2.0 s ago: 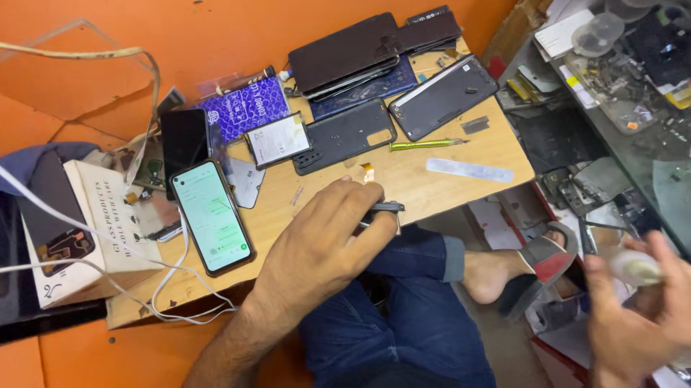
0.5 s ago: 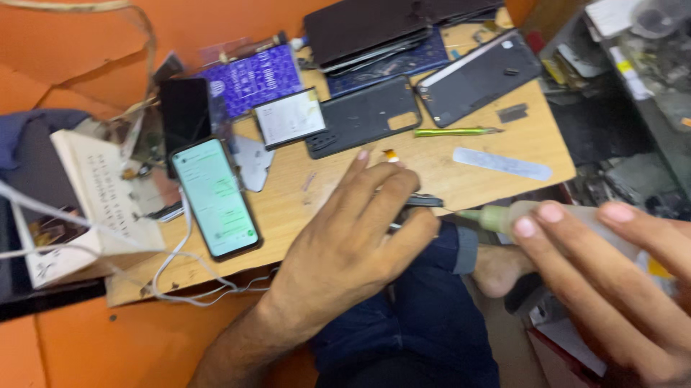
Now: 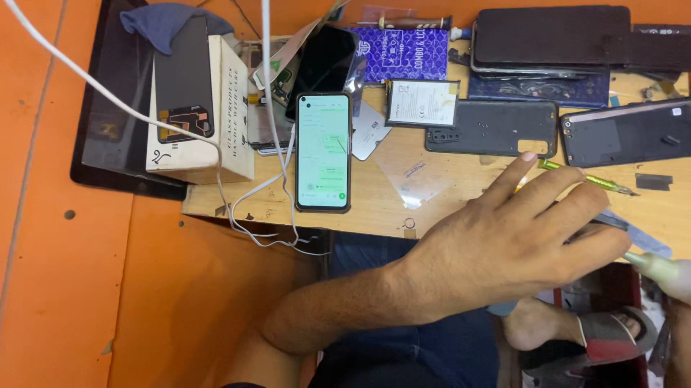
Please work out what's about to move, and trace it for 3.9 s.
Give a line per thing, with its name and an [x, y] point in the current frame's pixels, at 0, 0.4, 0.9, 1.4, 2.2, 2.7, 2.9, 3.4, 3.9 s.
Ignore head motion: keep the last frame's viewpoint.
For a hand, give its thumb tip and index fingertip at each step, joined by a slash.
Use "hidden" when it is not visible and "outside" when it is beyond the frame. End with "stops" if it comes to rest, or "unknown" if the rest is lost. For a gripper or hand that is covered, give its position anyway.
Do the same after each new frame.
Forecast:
squeeze bottle with green needle nozzle: [669, 274] outside outside outside outside outside outside outside outside
phone frame with silver and black inner plate: [607, 221] [602, 203] [592, 222] [620, 222] [614, 229] [609, 231] stops
phone display panel with orange flex cable: [557, 237] [571, 218] [558, 223] [578, 218] [571, 229] stops
left hand: [596, 245]/[606, 227] [623, 285]/[597, 229] [576, 243]/[585, 203] [586, 235]/[583, 156] [590, 229]/[589, 183] [579, 230]/[585, 184] [578, 233]/[584, 182] [578, 234]/[584, 180] [587, 232]/[588, 182]
right hand: [627, 290]/[653, 261] outside outside outside outside outside outside outside outside

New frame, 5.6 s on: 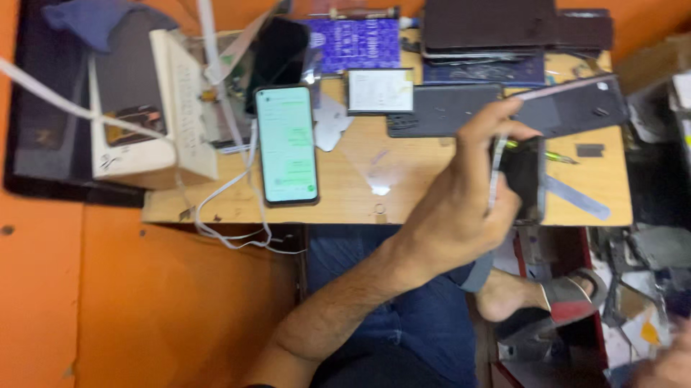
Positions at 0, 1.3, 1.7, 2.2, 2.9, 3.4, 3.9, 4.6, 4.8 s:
phone frame with silver and black inner plate: [526, 181] [518, 167] [524, 171] [524, 180] [532, 182] [548, 179] [581, 194] [592, 225] [593, 235]
phone display panel with orange flex cable: [496, 172] [460, 161] [455, 162] [453, 166] [448, 166] [429, 157] [409, 160] [403, 179] [398, 189]
left hand: [502, 187]/[505, 110] [471, 185]/[477, 126] [463, 188]/[475, 120] [467, 201]/[458, 142] [468, 208]/[460, 169] [457, 198]/[462, 181] [434, 202]/[457, 162] [418, 225]/[412, 230] [411, 231]/[404, 236]
right hand: [615, 292]/[685, 283] [468, 222]/[512, 148] [470, 223]/[514, 152] [469, 229]/[511, 160] [474, 227]/[514, 161] [502, 222]/[537, 156] [548, 237]/[576, 156] [546, 261]/[591, 179] [539, 271]/[587, 187]

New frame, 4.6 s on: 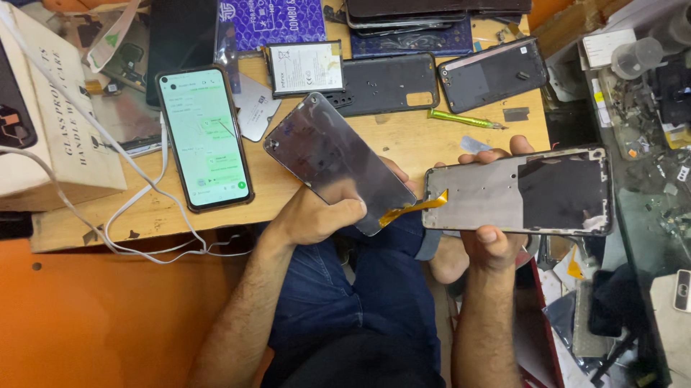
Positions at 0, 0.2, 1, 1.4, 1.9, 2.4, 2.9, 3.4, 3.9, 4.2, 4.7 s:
phone frame with silver and black inner plate: [516, 193] [516, 200] [484, 237] [505, 208] [426, 172] [370, 161] [378, 161] [378, 161] [378, 161] [378, 161] [426, 146]
phone display panel with orange flex cable: [339, 163] [336, 172] [330, 172] [305, 194] [353, 273] [355, 266] [393, 229] [136, 25] [10, 78] stops
left hand: [360, 209]/[355, 215] [355, 216]/[348, 222] [342, 201]/[388, 170] [326, 236]/[371, 197] [355, 308]/[388, 276] [358, 292]/[386, 282] [347, 267]/[356, 285] [320, 255]/[330, 284] [321, 261]/[331, 272] [340, 255]/[344, 247] [372, 156]/[368, 143]
right hand: [481, 229]/[514, 144] [476, 239]/[511, 152] [448, 269]/[483, 176] [496, 244]/[476, 169] [428, 168]/[416, 146] [381, 167]/[370, 127] [405, 233]/[404, 217] [94, 6]/outside [48, 7]/outside [408, 119]/[408, 97] [441, 181]/[446, 166]

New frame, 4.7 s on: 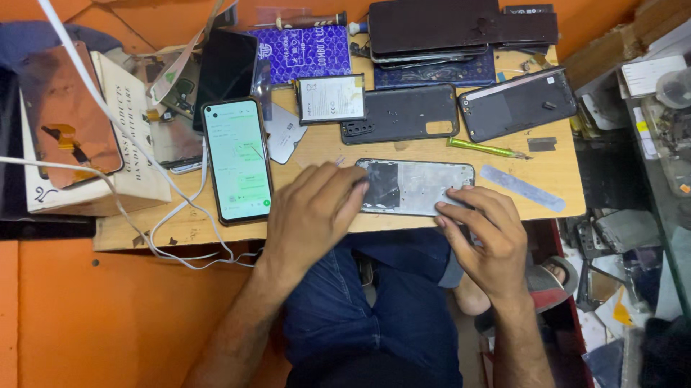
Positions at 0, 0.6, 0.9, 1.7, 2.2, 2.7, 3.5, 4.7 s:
phone frame with silver and black inner plate: [415, 188] [427, 192] [430, 194] [415, 197] [421, 191] [411, 187] stops
left hand: [366, 193]/[363, 181] [378, 164]/[377, 158] [389, 166]/[382, 157] [375, 203]/[369, 188] [368, 170]/[365, 162] [421, 289]/[415, 288] [383, 250]/[375, 231] [384, 232]/[366, 162]
right hand: [438, 220]/[443, 205] [448, 223]/[454, 212] [450, 223]/[456, 213] [442, 226]/[452, 206] [445, 222]/[455, 211] [466, 235]/[473, 232] [446, 218]/[457, 202] [454, 206]/[462, 187]

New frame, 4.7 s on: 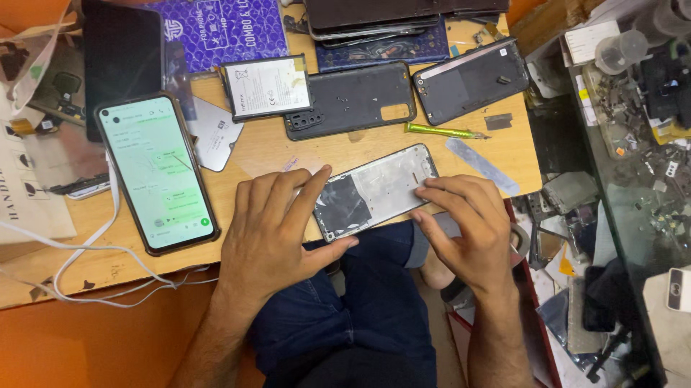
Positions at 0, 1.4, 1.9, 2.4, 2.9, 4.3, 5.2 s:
squeeze bottle with green needle nozzle: hidden hidden [383, 194] [353, 187] [355, 186] [388, 177] [462, 157]
phone frame with silver and black inner plate: [375, 191] [359, 203] [353, 187] [352, 190] [353, 191] [357, 192] [360, 193]
left hand: [352, 246]/[323, 171] [343, 269]/[286, 178] [337, 255]/[289, 183] [338, 255]/[291, 186] stops

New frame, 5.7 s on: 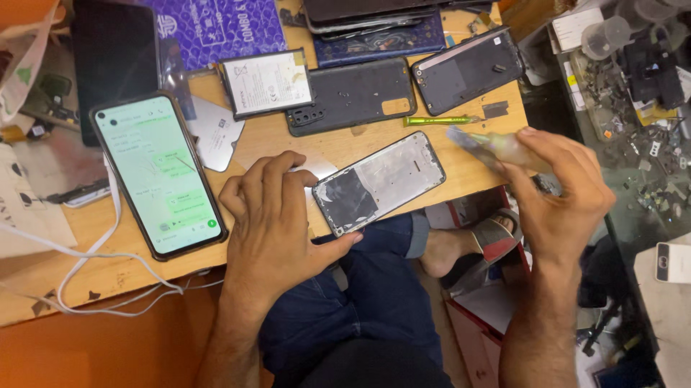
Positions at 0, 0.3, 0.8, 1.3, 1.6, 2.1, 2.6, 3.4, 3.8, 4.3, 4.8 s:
squeeze bottle with green needle nozzle: [518, 151] [635, 266] outside hidden hidden hidden hidden hidden hidden hidden hidden
phone frame with silver and black inner plate: [379, 183] [380, 186] [364, 191] [382, 193] [386, 197] [385, 208] [461, 202] [412, 196] [388, 198] stops
small dark razor blade: [494, 109] [494, 109] [494, 109] [494, 109] [494, 109] [523, 119] [499, 188] [463, 175] [399, 144] [394, 140] [392, 141]
left hand: [356, 241]/[308, 180] [354, 244]/[309, 181] [345, 241]/[307, 191] [359, 250]/[318, 189] [364, 256]/[322, 194] [366, 264]/[326, 202] [438, 301]/[390, 226] [382, 122]/[439, 120] [370, 129]/[428, 122] [371, 130]/[429, 121] [370, 130]/[426, 126]
right hand: [505, 167]/[531, 139] [638, 271]/[666, 265] outside outside [543, 166]/[547, 158] [528, 134]/[539, 122] [506, 196]/[496, 200] [464, 185]/[473, 175] [399, 157]/[416, 125] [395, 151]/[409, 134] [394, 152]/[405, 136]

